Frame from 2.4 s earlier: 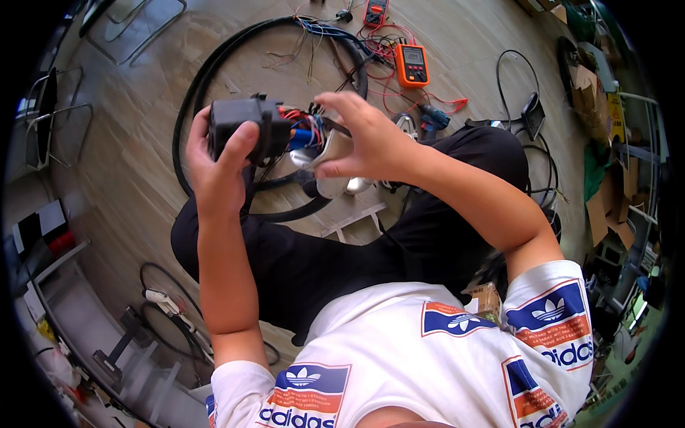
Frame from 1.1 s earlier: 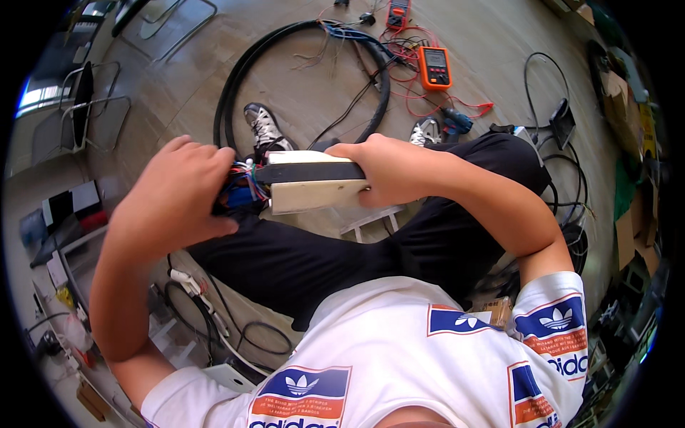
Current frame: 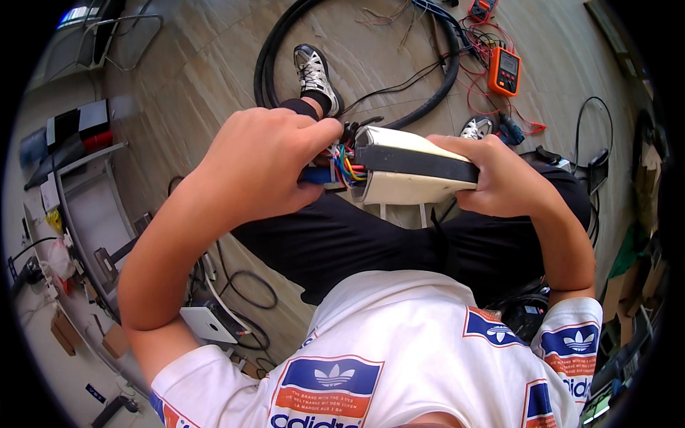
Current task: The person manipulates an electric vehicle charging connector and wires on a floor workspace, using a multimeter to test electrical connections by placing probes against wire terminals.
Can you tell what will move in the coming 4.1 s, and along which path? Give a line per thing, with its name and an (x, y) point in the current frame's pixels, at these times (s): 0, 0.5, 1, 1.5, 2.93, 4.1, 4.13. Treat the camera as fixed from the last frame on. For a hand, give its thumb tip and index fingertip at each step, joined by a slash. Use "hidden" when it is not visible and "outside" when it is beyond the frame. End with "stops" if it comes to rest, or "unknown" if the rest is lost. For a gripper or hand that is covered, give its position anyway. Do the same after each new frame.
white EV charging connector with black plug head: (380, 166) (399, 177) (403, 165) (403, 150) (414, 134) (399, 176) (401, 177)
left hand: (304, 180)/(318, 143) (328, 200)/(351, 143) (314, 178)/(318, 123) (309, 150)/(320, 128) (357, 139)/(365, 132) (340, 208)/(343, 152) (343, 209)/(345, 153)
right hand: (459, 195)/(423, 145) (469, 202)/(435, 151) (473, 199)/(438, 148) (474, 194)/(441, 142) (477, 190)/(445, 137) (452, 229)/(435, 162) (452, 228)/(437, 162)

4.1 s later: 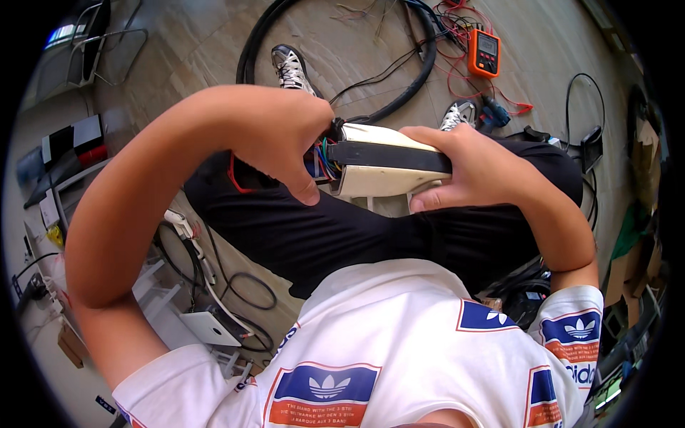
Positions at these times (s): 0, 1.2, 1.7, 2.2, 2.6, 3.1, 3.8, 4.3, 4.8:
white EV charging connector with black plug head: (359, 160) (376, 204) (390, 203) (416, 207) (396, 206) (390, 199) (385, 194) stops
left hand: (299, 196)/(301, 143) (296, 200)/(309, 172) (298, 193)/(321, 166) (310, 206)/(332, 171) (322, 198)/(351, 147) (329, 185)/(356, 150) (324, 180)/(350, 148) (324, 178)/(346, 146) (333, 175)/(358, 136)
right hand: (419, 210)/(399, 144) (379, 210)/(364, 163) (375, 208)/(342, 133) (379, 216)/(346, 139) (378, 203)/(352, 114) (374, 193)/(357, 96) (370, 188)/(364, 100) stops

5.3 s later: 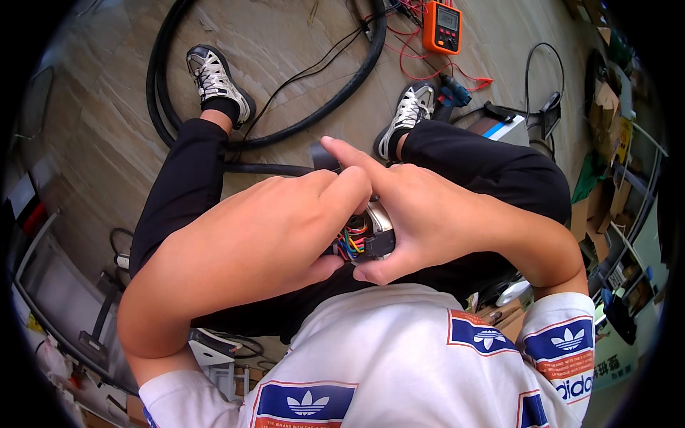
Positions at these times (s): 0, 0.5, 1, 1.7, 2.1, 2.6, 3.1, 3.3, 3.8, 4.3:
white EV charging connector with black plug head: (366, 233) (361, 221) (359, 94) (322, 68) (360, 76) (361, 72) stops
thin black test lead: (289, 81) (289, 81) (289, 81) (289, 81) (289, 81) (289, 81) (273, 120) (275, 126) (303, 116) (266, 75)
left hand: (323, 259)/(347, 206) (330, 236)/(343, 179) (326, 101)/(329, 51) (298, 75)/(311, 54) (283, 22)/(285, 18) (227, 158)/(225, 150) (235, 170)/(233, 163) (236, 172)/(235, 165) (263, 179)/(261, 170) (279, 104)/(277, 90)
right hand: (365, 270)/(336, 146) (376, 248)/(341, 154) (380, 131)/(362, 63) (333, 101)/(334, 71) (360, 97)/(365, 79) (378, 93)/(386, 84) (285, 149)/(282, 143) (282, 151)/(279, 145) (294, 149)/(292, 145) (291, 175)/(276, 166)

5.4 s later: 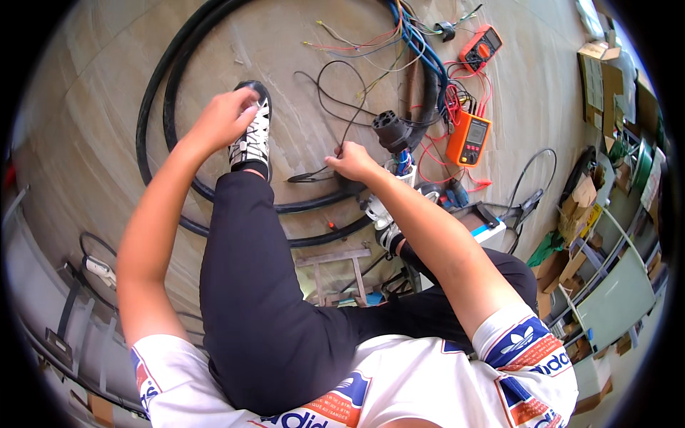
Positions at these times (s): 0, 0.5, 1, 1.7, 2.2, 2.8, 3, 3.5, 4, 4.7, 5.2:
white wire with blue ring terminal: (387, 71) (387, 71) (405, 70) (406, 77) (411, 78) (384, 75) (382, 73) (356, 78) (380, 84) (389, 83) (396, 89)
bunch of thin multicolored wires: (364, 48) (364, 48) (389, 40) (405, 40) (349, 27) (363, 50) (379, 41) stops
left hand: (252, 108)/(253, 99) (360, 53)/(361, 27) (385, 58)/(379, 46) (407, 61)/(407, 57) (309, 43)/(311, 31) (336, 56)/(332, 42) (362, 77)/(355, 73) (340, 93)/(340, 87) (336, 99)/(337, 87) (339, 72)/(338, 64) (397, 78)/(412, 57)
right hand: (324, 161)/(338, 156) (389, 120)/(390, 119) (409, 63)/(404, 66) (398, 70)/(392, 71) (418, 68)/(414, 59) (386, 65)/(397, 55) (385, 67)/(401, 62) (366, 70)/(374, 67) (381, 80)/(389, 76) (403, 83)/(382, 53) (400, 70)/(386, 47)

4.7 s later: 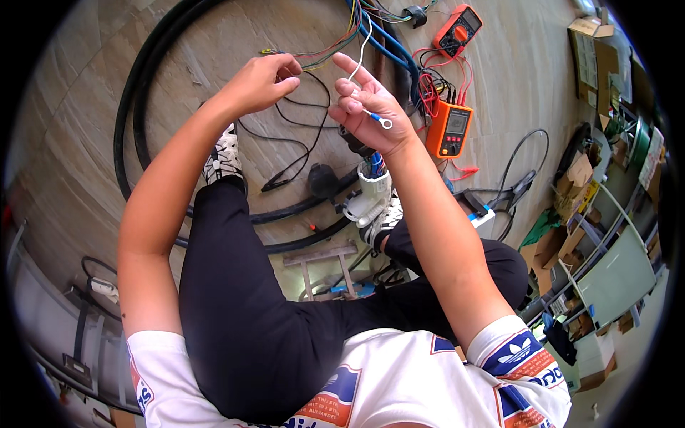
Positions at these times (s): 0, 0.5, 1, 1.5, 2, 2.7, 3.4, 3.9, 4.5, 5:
bunch of thin multicolored wires: (326, 53) (326, 53) (344, 42) (335, 48) (332, 53) (330, 57) (339, 52) (351, 60) (334, 61) (334, 61)
white wire with yellow terminal: hidden hidden hidden hidden hidden (306, 74) (322, 37) (297, 28) (317, 41) (302, 39)
left hand: (296, 81)/(295, 71) (348, 91)/(362, 65) (334, 57)/(329, 46) (319, 68)/(320, 63) (314, 74)/(314, 71) (291, 57)/(300, 47) (317, 49)/(320, 25) (273, 49)/(279, 43) (278, 51)/(299, 40) (269, 25)/(280, 17)
right hand: (358, 93)/(337, 58) (355, 77)/(341, 49) (337, 90)/(337, 95) (345, 47)/(341, 57) (341, 46)/(332, 48) (329, 53)/(328, 47) (336, 53)/(330, 48) (346, 46)/(334, 54) (421, 87)/(416, 88) (399, 77)/(395, 77)

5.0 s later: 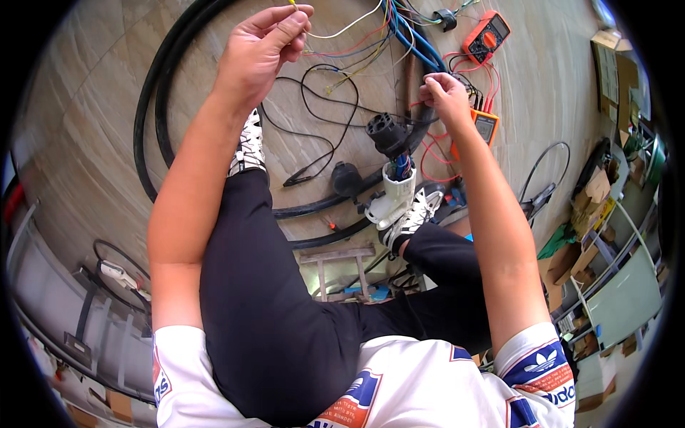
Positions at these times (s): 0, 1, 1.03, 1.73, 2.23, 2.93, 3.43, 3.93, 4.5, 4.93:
white wire with yellow terminal: (334, 35) (362, 30) (362, 30) (349, 45) (353, 47) (366, 39) (353, 42) (349, 43) (358, 41) (419, 58)
large orange multimeter: (479, 131) (479, 131) (479, 131) (479, 131) (482, 137) (496, 131) stops
red test lead with alligator clip: (492, 181) (492, 181) (492, 181) (492, 181) (492, 181) (488, 178) (486, 176) (508, 179) (589, 210) (607, 263)
left hand: (301, 18)/(311, 11) (333, 37)/(345, 35) (330, 38)/(343, 36) (317, 37)/(322, 31) (314, 46)/(318, 40) (323, 57)/(327, 55) (311, 64)/(318, 58) (306, 62)/(311, 57) (314, 61)/(317, 55) (413, 101)/(411, 98)
right hand: (425, 80)/(422, 81) (445, 133)/(444, 131) (448, 136)/(447, 133) (446, 169)/(450, 170) (461, 138)/(501, 128) (481, 161)/(481, 155) (476, 168)/(478, 179) (502, 173)/(496, 172) (596, 234)/(592, 203) (601, 294)/(611, 260)

